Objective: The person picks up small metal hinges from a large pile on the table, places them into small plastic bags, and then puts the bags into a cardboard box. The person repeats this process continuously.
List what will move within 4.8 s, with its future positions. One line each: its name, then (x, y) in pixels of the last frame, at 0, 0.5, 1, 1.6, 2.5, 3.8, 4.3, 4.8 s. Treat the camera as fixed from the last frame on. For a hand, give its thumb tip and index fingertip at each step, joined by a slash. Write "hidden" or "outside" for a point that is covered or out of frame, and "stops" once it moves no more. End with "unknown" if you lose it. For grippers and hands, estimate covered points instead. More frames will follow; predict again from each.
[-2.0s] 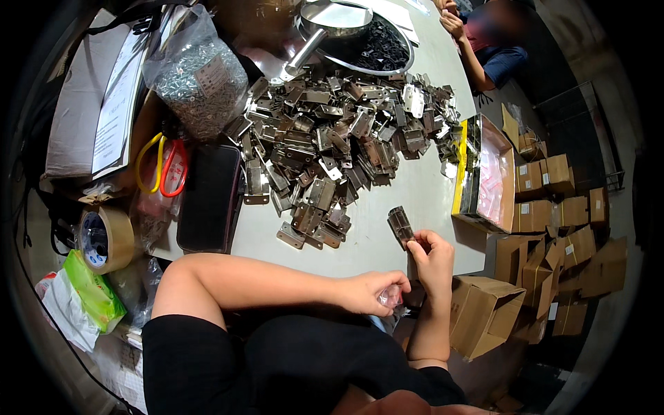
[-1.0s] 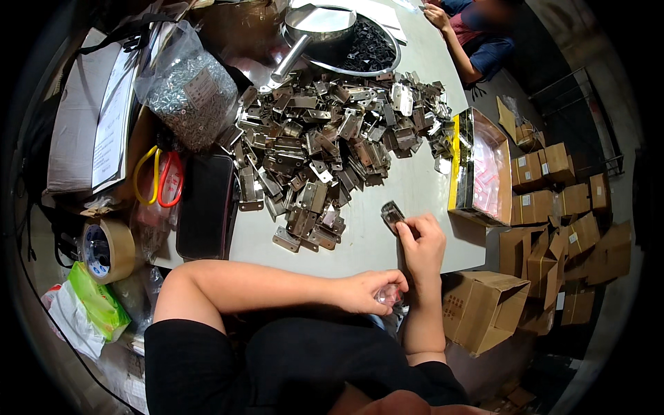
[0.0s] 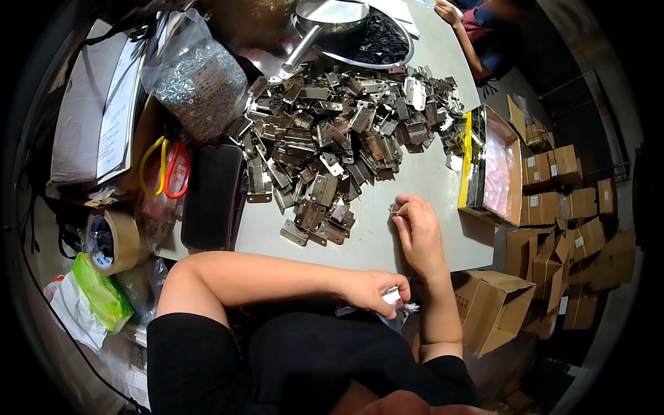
small metal hinge: (395, 212) (340, 205) (377, 243) (407, 282) hidden hidden hidden hidden
small metal hinge: hidden hidden (365, 215) (365, 215) (365, 215) (399, 281) (404, 288) (405, 283)
left hand: (391, 318)/(403, 303) (381, 324)/(397, 308) (387, 322)/(401, 309) (395, 315)/(407, 296) (389, 323)/(401, 306) (405, 307)/(409, 290) (406, 310)/(412, 289) (403, 312)/(414, 283)
right hand: (398, 218)/(402, 208) (344, 222)/(346, 212) (386, 244)/(386, 235) (411, 287)/(417, 282) (379, 220)/(376, 212) (412, 283)/(413, 275) (420, 285)/(418, 279) (421, 283)/(418, 276)

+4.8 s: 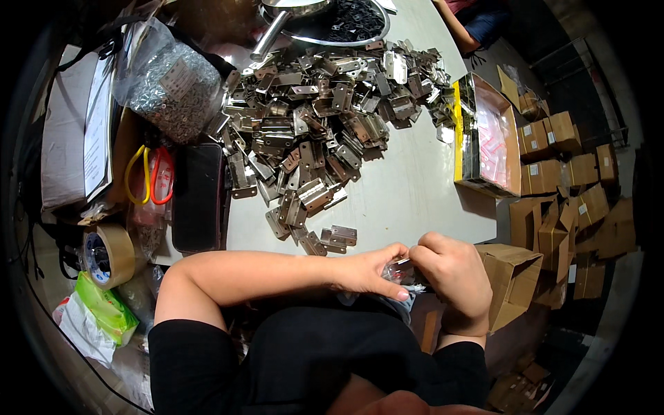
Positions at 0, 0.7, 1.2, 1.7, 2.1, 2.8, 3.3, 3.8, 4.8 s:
small clear plastic bag: (395, 274) (389, 273) (390, 270) (380, 303) (384, 294) (384, 294) (382, 296) (389, 274) (385, 270)
small metal hinge: (344, 236) (344, 236) (344, 236) (352, 238) (392, 228) (383, 223) hidden hidden hidden
small metal hinge: (332, 243) (332, 243) (332, 243) (332, 243) (332, 243) (332, 243) (339, 240) (400, 274) hidden
left hand: (405, 296)/(415, 264) (402, 291)/(416, 257) (408, 286)/(418, 261) (379, 325)/(395, 309) (386, 315)/(398, 298) (383, 316)/(396, 299) (383, 316)/(396, 298) (398, 301)/(411, 270) (398, 292)/(411, 254)
right hand: (420, 265)/(416, 257) (410, 272)/(410, 264) (407, 273)/(402, 261) (357, 247)/(351, 226) (393, 239)/(399, 223) (390, 235)/(380, 227) (356, 241)/(356, 235) (410, 287)/(408, 275) (406, 287)/(400, 282)

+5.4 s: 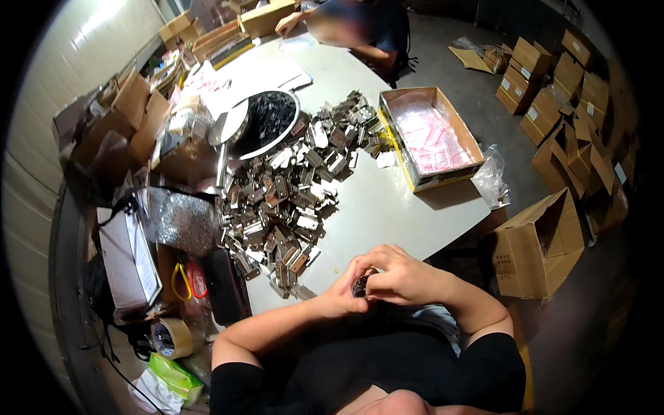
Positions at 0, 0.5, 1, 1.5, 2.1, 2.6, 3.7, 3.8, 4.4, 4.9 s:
small clear plastic bag: (361, 285) (364, 258) (376, 263) (385, 255) (506, 232) hidden hidden hidden hidden hidden
pile of metal hinges: (284, 194) (284, 194) (284, 194) (284, 194) (284, 194) (288, 178) (304, 188) stops
small clear plastic bag: hidden hidden hidden hidden hidden hidden (416, 170) (404, 201) (409, 284) (412, 290)
left hand: (371, 307)/(378, 260) (381, 262)/(372, 247) (364, 263)/(365, 256) (380, 250)/(378, 251) (332, 272)/(314, 252) (336, 247)/(311, 223) (343, 213)/(311, 185) (356, 215)/(328, 187) (416, 269)/(413, 264) (420, 292)/(416, 284)
right hand: (372, 299)/(374, 291) (377, 262)/(377, 254) (388, 265)/(392, 255) (394, 253)/(393, 246) (522, 230)/(524, 230) (532, 215)/(534, 216) (430, 162)/(427, 155) (418, 192)/(415, 187) (430, 260)/(436, 248) (426, 303)/(422, 286)

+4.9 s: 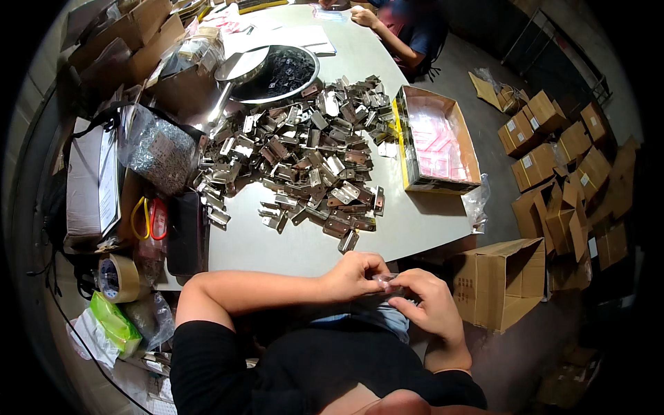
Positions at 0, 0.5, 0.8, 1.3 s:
small clear plastic bag: (382, 285) (385, 308) stops
small metal hinge: (349, 242) (349, 242) (357, 247) (407, 241)
left hand: (388, 290)/(385, 281) (383, 325)/(386, 303) (373, 323)/(380, 305) (379, 320)/(381, 300)
right hand: (394, 302)/(395, 284) (378, 274)/(383, 266) (349, 259)/(364, 241) (409, 235)/(403, 236)

